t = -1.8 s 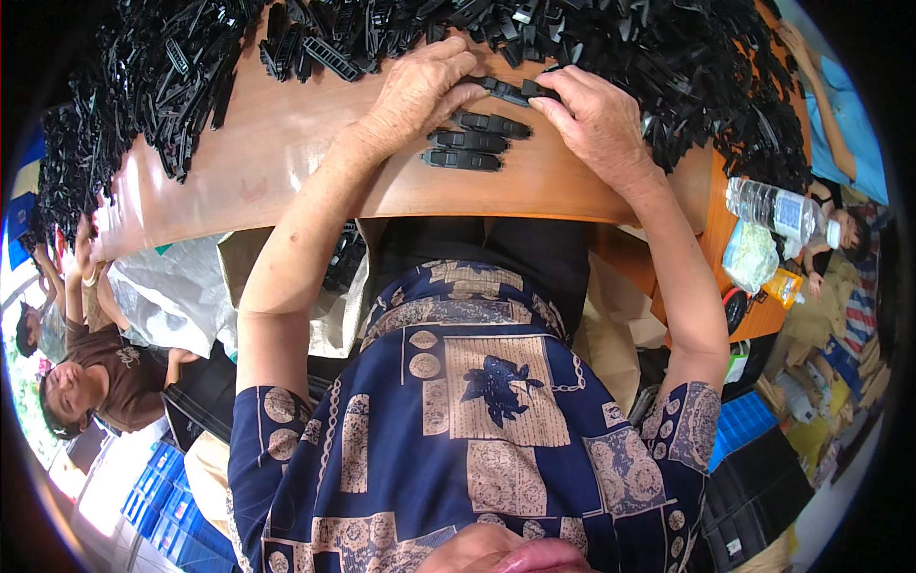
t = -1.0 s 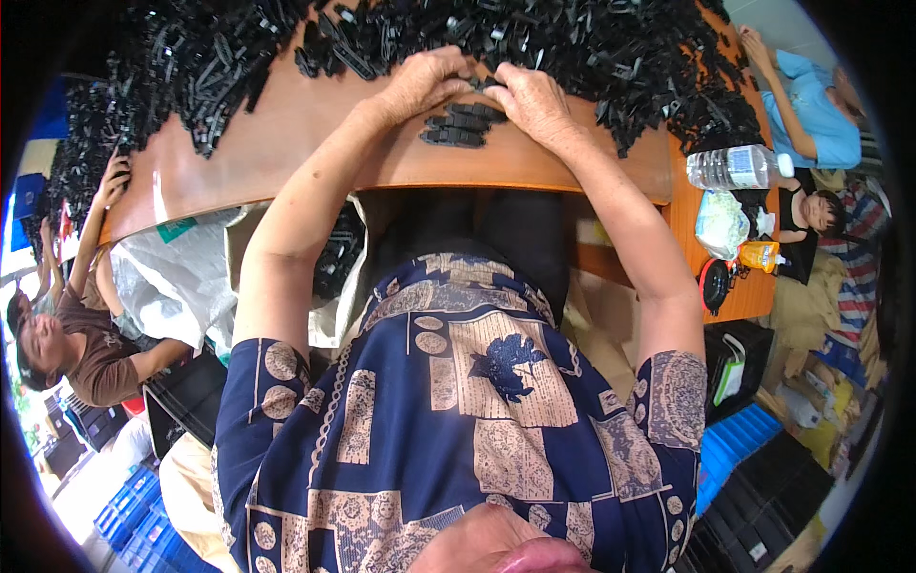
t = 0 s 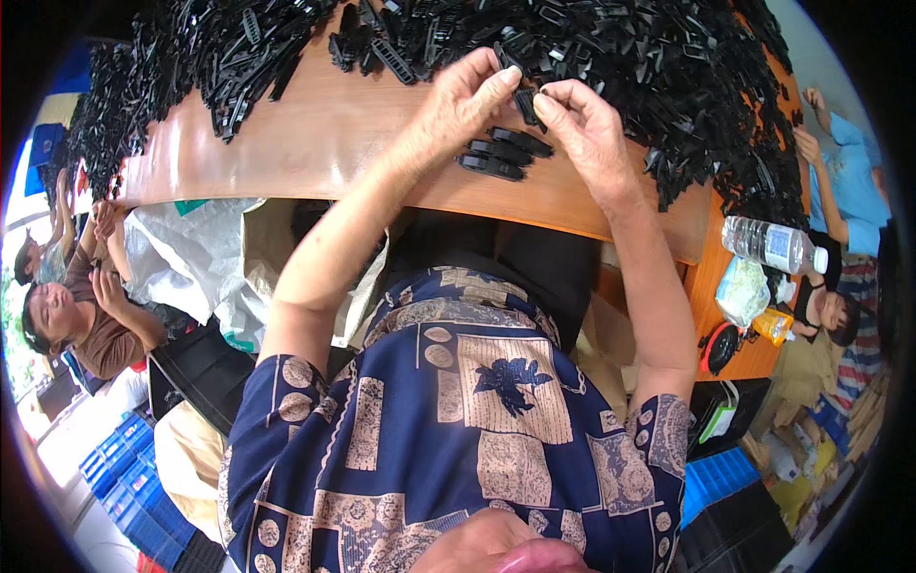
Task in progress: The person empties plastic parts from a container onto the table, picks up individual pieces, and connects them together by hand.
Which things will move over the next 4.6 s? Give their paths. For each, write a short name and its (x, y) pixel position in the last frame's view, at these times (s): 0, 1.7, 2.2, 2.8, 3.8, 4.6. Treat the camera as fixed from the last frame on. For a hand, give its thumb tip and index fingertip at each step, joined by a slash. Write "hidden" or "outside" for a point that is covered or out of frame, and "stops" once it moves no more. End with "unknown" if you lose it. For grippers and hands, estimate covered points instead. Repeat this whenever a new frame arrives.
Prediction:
long black plastic buckle body: (514, 79) (475, 251) (476, 280) (420, 221) hidden hidden
small black plastic cap: (532, 109) (499, 289) (493, 279) hidden hidden hidden
left hand: (514, 77)/(516, 78) (446, 199)/(498, 231) (453, 230)/(494, 254) (392, 186)/(434, 198) (305, 206)/(304, 198) (403, 28)/(396, 19)
right hand: (534, 101)/(532, 108) (496, 290)/(492, 273) (482, 290)/(489, 281) (519, 196)/(529, 183) (391, 160)/(387, 138) (604, 111)/(592, 92)

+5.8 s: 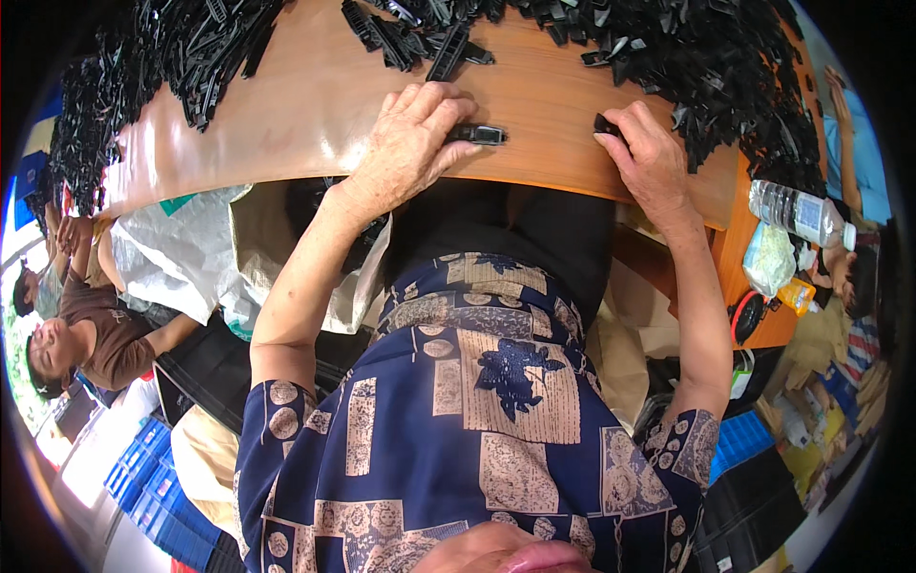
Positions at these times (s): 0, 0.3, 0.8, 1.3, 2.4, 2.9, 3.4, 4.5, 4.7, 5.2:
long black plastic buckle body: (475, 135) (466, 131) (445, 127) (476, 143) stops
small black plastic cap: (607, 125) (520, 134) (472, 134) hidden hidden hidden hidden hidden hidden hidden
long black plastic buckle body: hidden hidden hidden hidden (518, 93) (517, 111) (508, 107) (521, 117) stops
small black plastic cap: hidden hidden hidden (605, 50) (611, 77) (563, 119) (535, 114) hidden hidden hidden
small black plastic cap: hidden hidden hidden hidden hidden hidden hidden (577, 94) (558, 101) (544, 87)
left hand: (464, 143)/(466, 111) (452, 147)/(449, 120) (451, 148)/(447, 123) (461, 65)/(454, 49) (511, 65)/(516, 47) (489, 110)/(499, 87) (495, 115)/(500, 96) (500, 92)/(501, 72) (503, 97)/(503, 77) (502, 87)/(508, 64)
right hand: (596, 137)/(607, 119) (523, 147)/(533, 131) (475, 150)/(492, 136) (596, 58)/(623, 68) (600, 80)/(614, 72) (555, 129)/(575, 120) (529, 123)/(549, 113) (579, 108)/(586, 91) (563, 111)/(576, 100) (545, 93)/(557, 86)

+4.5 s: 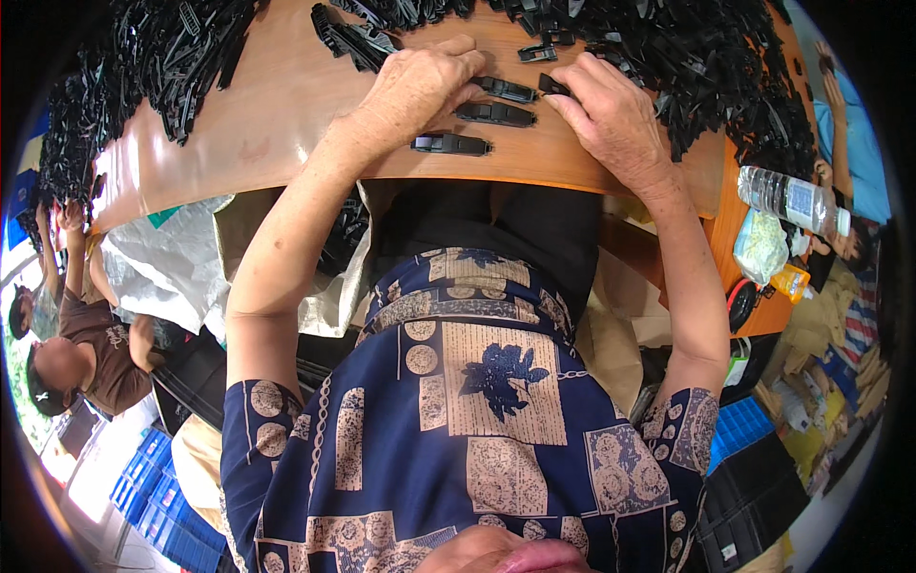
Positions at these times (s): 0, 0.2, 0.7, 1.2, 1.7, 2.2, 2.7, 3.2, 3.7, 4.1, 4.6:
long black plastic buckle body: (451, 145) (451, 145) (451, 145) (473, 148) hidden hidden hidden hidden hidden hidden hidden
long black plastic buckle body: (502, 89) (502, 91) (494, 78) (505, 65) hidden hidden hidden hidden hidden hidden hidden
small black plastic cap: (552, 86) (533, 94) (519, 80) hidden hidden hidden hidden hidden hidden hidden hidden
long black plastic buckle body: hidden hidden hidden hidden hidden (357, 49) (457, 134) (448, 114) (443, 124) (439, 127) (430, 130)
small black plastic cap: hidden hidden hidden hidden (537, 41) (516, 59) (517, 81) (519, 81) (531, 81) (477, 123) (467, 122)
left hand: (473, 88)/(474, 68) (477, 94)/(476, 72) (476, 82)/(481, 59) (502, 82)/(484, 44) (327, 204)/(306, 187) (344, 74)/(359, 45) (446, 138)/(444, 116) (451, 91)/(435, 85) (432, 140)/(424, 112) (430, 145)/(423, 120) (413, 122)/(405, 94)
right hand: (556, 100)/(562, 83) (539, 104)/(552, 92) (521, 87)/(533, 79) (532, 45)/(523, 22) (541, 52)/(543, 38) (517, 71)/(526, 51) (525, 92)/(523, 75) (524, 85)/(514, 70) (527, 95)/(533, 76) (481, 135)/(495, 120) (474, 125)/(484, 108)

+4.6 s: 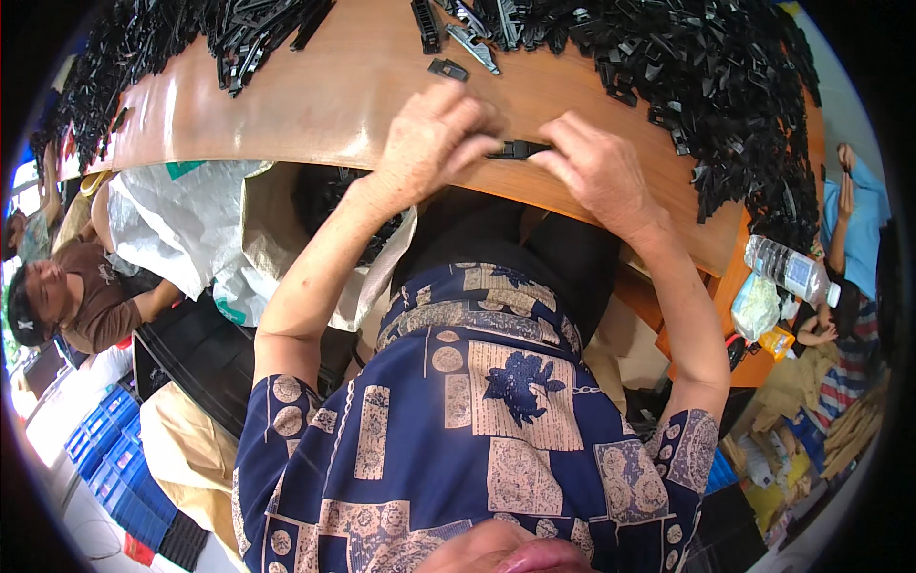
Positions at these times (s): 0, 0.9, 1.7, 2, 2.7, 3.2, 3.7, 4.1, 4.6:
long black plastic buckle body: hidden (488, 50) (534, 112) (544, 114) (521, 106) (526, 131) stops
small black plastic cap: hidden (558, 100) (579, 124) (593, 124) (537, 114) hidden hidden hidden hidden
long black plastic buckle body: hidden hidden (422, 20) (422, 20) (422, 20) (422, 18) (374, 45) (424, 66) (539, 105)
small black plastic cap: hidden hidden hidden hidden hidden (609, 90) (601, 118) (609, 113) (579, 109)
left hand: (487, 135)/(488, 107) (470, 53)/(478, 36) (498, 120)/(516, 98) (507, 118)/(525, 94) (507, 121)/(506, 101) (446, 40)/(426, 19) (345, 51)/(348, 50) (402, 70)/(421, 49) (520, 111)/(522, 83)
right hand: (543, 153)/(557, 140) (585, 106)/(574, 86) (589, 127)/(582, 114) (590, 131)/(597, 116) (538, 124)/(559, 118) (615, 103)/(620, 85) (605, 117)/(604, 106) (610, 121)/(616, 111) (580, 120)/(585, 106)

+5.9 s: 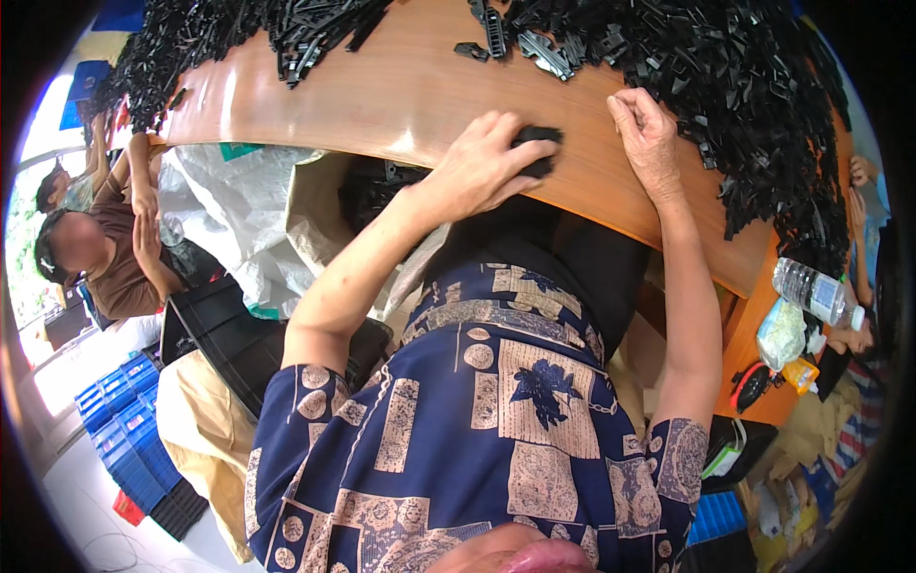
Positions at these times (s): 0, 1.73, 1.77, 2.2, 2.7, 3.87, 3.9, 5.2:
long black plastic buckle body: hidden (542, 108) (542, 110) (533, 118) (512, 115) (531, 146) stops
small black plastic cap: hidden (620, 160) (621, 159) (570, 121) (535, 128) hidden hidden hidden
long black plastic buckle body: hidden hidden hidden hidden hidden (550, 105) (550, 106) (545, 124)
left hand: (526, 187)/(551, 149) (516, 123)/(512, 110) (516, 128)/(512, 116) (513, 133)/(509, 111) (515, 138)/(513, 119) (517, 94)/(531, 79) (519, 97)/(531, 82) (530, 133)/(531, 112)
right hand: (604, 100)/(612, 103) (619, 171)/(628, 159) (620, 171)/(628, 159) (576, 136)/(583, 119) (546, 140)/(560, 129) (685, 137)/(679, 123) (686, 137)/(680, 123) (623, 157)/(629, 144)

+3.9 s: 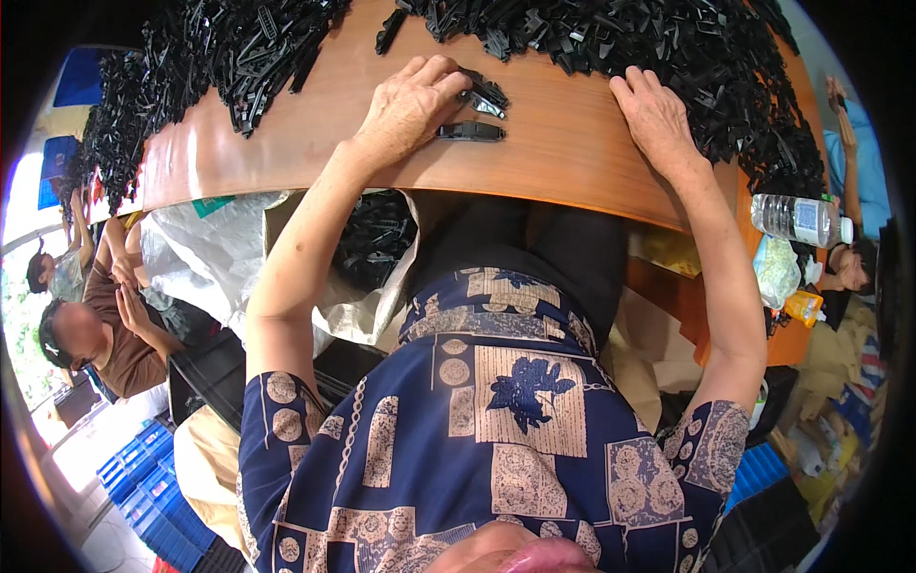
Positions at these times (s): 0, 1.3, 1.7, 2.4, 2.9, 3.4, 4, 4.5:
long black plastic buckle body: (481, 103) (480, 121) (487, 126) stops
small black plastic cap: hidden (573, 125) (534, 128) (508, 131) hidden hidden hidden hidden
long black plastic buckle body: (487, 87) (479, 87) (479, 87) (479, 87) (483, 85) (481, 97) (494, 109) (494, 113)
small black plastic cap: hidden hidden hidden hidden hidden (593, 108) (556, 106) (517, 104)
left hand: (455, 103)/(464, 85) (473, 135)/(470, 114) (485, 142)/(477, 122) (469, 132)/(464, 112) (468, 96)/(469, 81) (464, 105)/(459, 84) (471, 116)/(468, 98) (478, 122)/(473, 102)
right hand: (631, 102)/(621, 90) (570, 137)/(573, 123) (536, 135)/(543, 123) (560, 121)/(579, 109) (628, 113)/(631, 99) (580, 113)/(585, 95) (561, 113)/(562, 96) (524, 109)/(529, 95)

